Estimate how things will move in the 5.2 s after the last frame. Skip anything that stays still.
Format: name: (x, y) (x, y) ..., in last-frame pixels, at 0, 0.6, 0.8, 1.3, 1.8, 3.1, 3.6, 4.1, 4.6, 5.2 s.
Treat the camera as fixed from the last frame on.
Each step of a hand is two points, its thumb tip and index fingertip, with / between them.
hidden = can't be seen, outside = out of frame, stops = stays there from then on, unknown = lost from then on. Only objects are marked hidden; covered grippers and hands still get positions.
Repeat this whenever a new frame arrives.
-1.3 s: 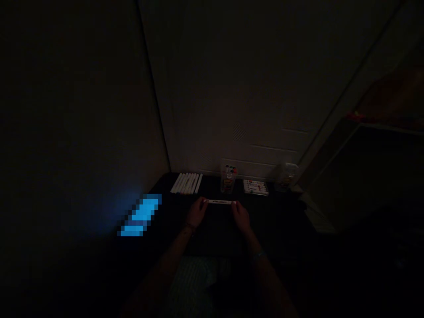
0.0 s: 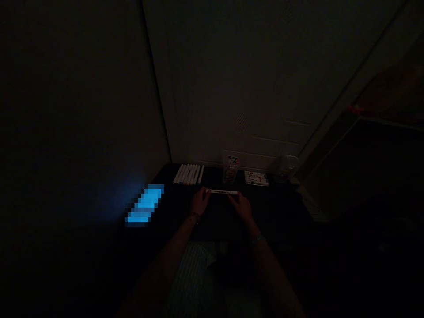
right hand: (231, 198)/(233, 196) (232, 196)/(234, 196) (233, 196)/(234, 196) (232, 197)/(233, 196) (232, 197)/(233, 196) (230, 195)/(232, 196) (234, 193)/(232, 197) stops

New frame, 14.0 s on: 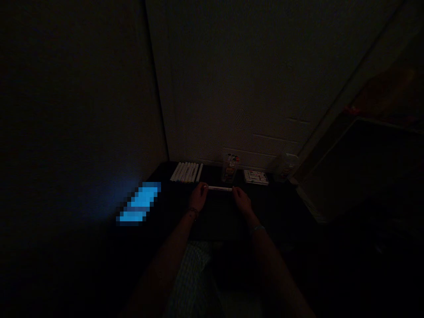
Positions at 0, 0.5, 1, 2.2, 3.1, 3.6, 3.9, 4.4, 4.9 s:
white marker: (220, 188) (223, 189) (224, 189) (249, 153) hidden hidden hidden hidden hidden
right hand: (234, 189)/(231, 192) (241, 190)/(237, 187) (241, 189)/(237, 187) (267, 155)/(262, 157) (229, 151)/(234, 154) (243, 151)/(235, 163) (238, 151)/(230, 157) (239, 153)/(231, 158) unknown

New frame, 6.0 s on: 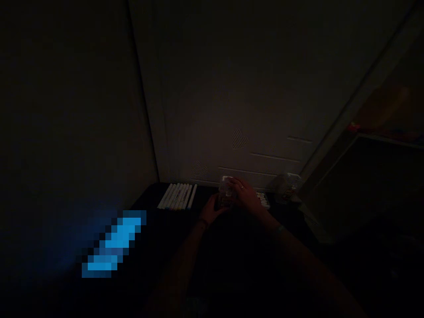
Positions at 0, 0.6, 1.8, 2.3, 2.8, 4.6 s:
clear plastic marker case with lid: (226, 193) (226, 193) (228, 192) (228, 192) (232, 190) (279, 183)
clear plastic marker case with lid: (288, 187) (288, 187) (290, 187) (293, 188) (212, 215) (210, 214)
right hand: (230, 199)/(228, 184) (233, 191)/(230, 182) (282, 190)/(306, 191) (285, 192)/(305, 189) (212, 234)/(231, 212) (272, 189)/(289, 185)

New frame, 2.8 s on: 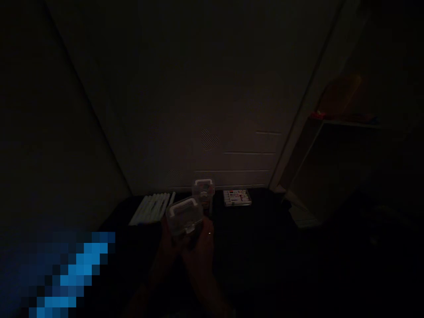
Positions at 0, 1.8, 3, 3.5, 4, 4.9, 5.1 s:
clear plastic marker case with lid: (203, 194) (257, 178) (256, 182) stops
clear plastic marker case with lid: (185, 223) (189, 221) (190, 227) (194, 224) (191, 224) (205, 191) (205, 193)
right hand: (184, 244)/(204, 217) (252, 185)/(268, 179) (193, 203)/(190, 197) (213, 198)/(201, 203) (185, 239)/(206, 217) (198, 201)/(215, 188) (197, 201)/(215, 187)

